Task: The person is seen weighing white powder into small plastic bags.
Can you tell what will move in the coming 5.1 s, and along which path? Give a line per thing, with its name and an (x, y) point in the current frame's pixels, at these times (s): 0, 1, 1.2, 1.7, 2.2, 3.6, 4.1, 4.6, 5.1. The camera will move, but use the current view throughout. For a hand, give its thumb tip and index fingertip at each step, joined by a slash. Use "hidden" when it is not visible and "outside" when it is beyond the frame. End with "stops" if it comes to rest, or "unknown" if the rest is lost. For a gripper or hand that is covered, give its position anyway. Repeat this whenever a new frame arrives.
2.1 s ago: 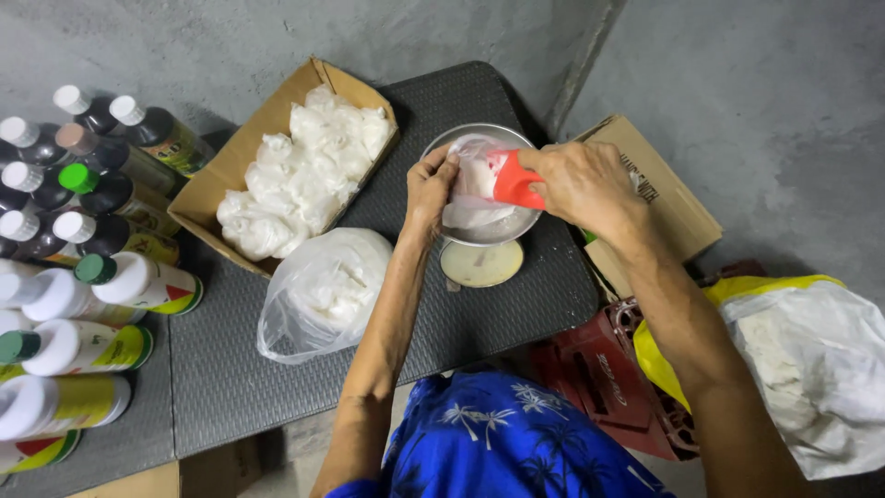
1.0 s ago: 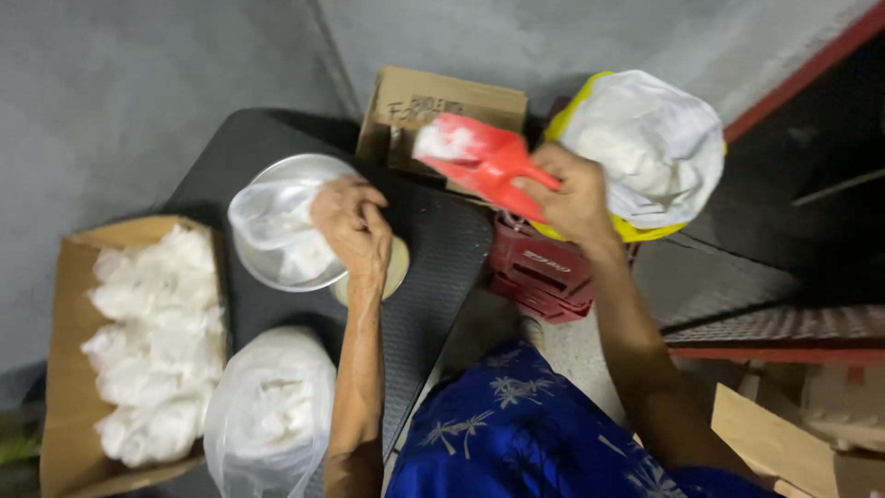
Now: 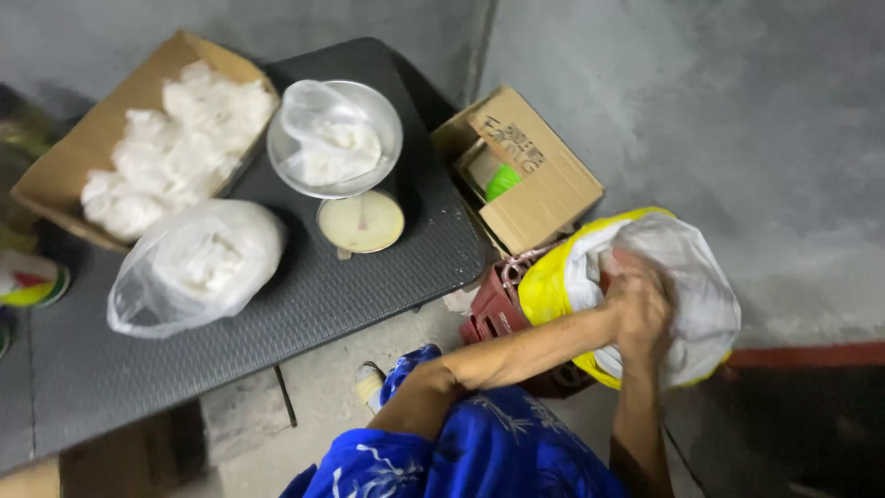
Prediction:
red plastic scoop: (610, 277) (567, 272) stops
small clear plastic bag of white powder: (329, 138) (329, 138) (326, 125) (324, 127) (282, 73) (277, 65) (286, 76) (293, 78) (293, 81)
left hand: (636, 281)/(647, 281) (375, 187)/(369, 167) (280, 146)/(262, 125) (275, 94)/(282, 100) (183, 34)/(185, 36) outside (168, 14)/(171, 8) (209, 25)/(209, 8) (213, 58)/(229, 36)
right hand: (636, 281)/(625, 262) (445, 159)/(444, 139) (365, 108)/(369, 84) (323, 80)/(328, 73) outside outside outside outside outside

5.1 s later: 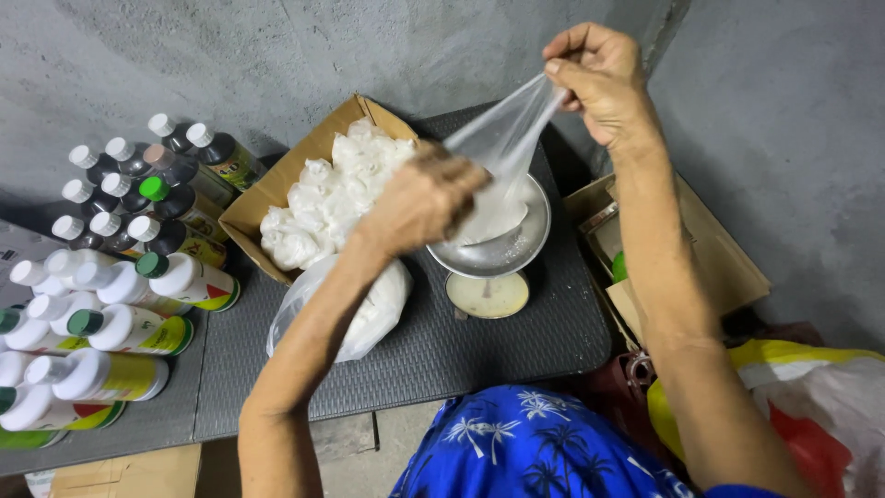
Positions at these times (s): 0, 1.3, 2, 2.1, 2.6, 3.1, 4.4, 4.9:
small clear plastic bag of white powder: (495, 183) (494, 195) (509, 209) (511, 213) (511, 237) (492, 226) (508, 317) (482, 259)
left hand: (466, 193)/(486, 176) (470, 229)/(449, 169) (500, 205)/(509, 207) (501, 206)/(510, 206) (522, 227)/(514, 207) (489, 223)/(489, 209) (521, 298)/(524, 294) (476, 237)/(472, 235)
right hand: (547, 61)/(549, 51) (463, 208)/(462, 175) (525, 124)/(530, 113) (558, 102)/(561, 92) (506, 232)/(487, 191) (569, 190)/(564, 197) (477, 232)/(466, 218) (498, 192)/(498, 193)

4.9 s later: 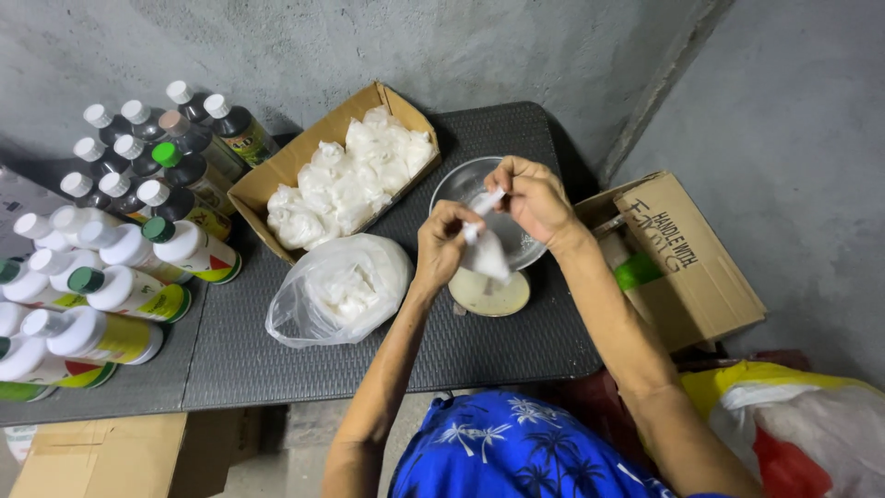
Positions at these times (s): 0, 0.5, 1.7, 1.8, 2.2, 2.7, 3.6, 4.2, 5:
small clear plastic bag of white powder: (484, 249) (500, 213) (504, 222) (504, 223) (511, 221) (500, 230) (496, 213) (491, 205) (500, 228)
left hand: (480, 227)/(477, 225) (485, 207)/(483, 210) (487, 228)/(489, 221) (490, 229)/(489, 223) (492, 227)/(492, 225) (491, 217)/(491, 212) (478, 199)/(483, 200) (485, 207)/(488, 204) (495, 219)/(503, 214)
right hand: (508, 185)/(508, 185) (554, 176)/(550, 171) (510, 207)/(514, 193) (507, 208)/(511, 199) (533, 181)/(535, 176) (502, 210)/(482, 194) (512, 203)/(512, 190) (495, 213)/(496, 199) (508, 211)/(509, 207)

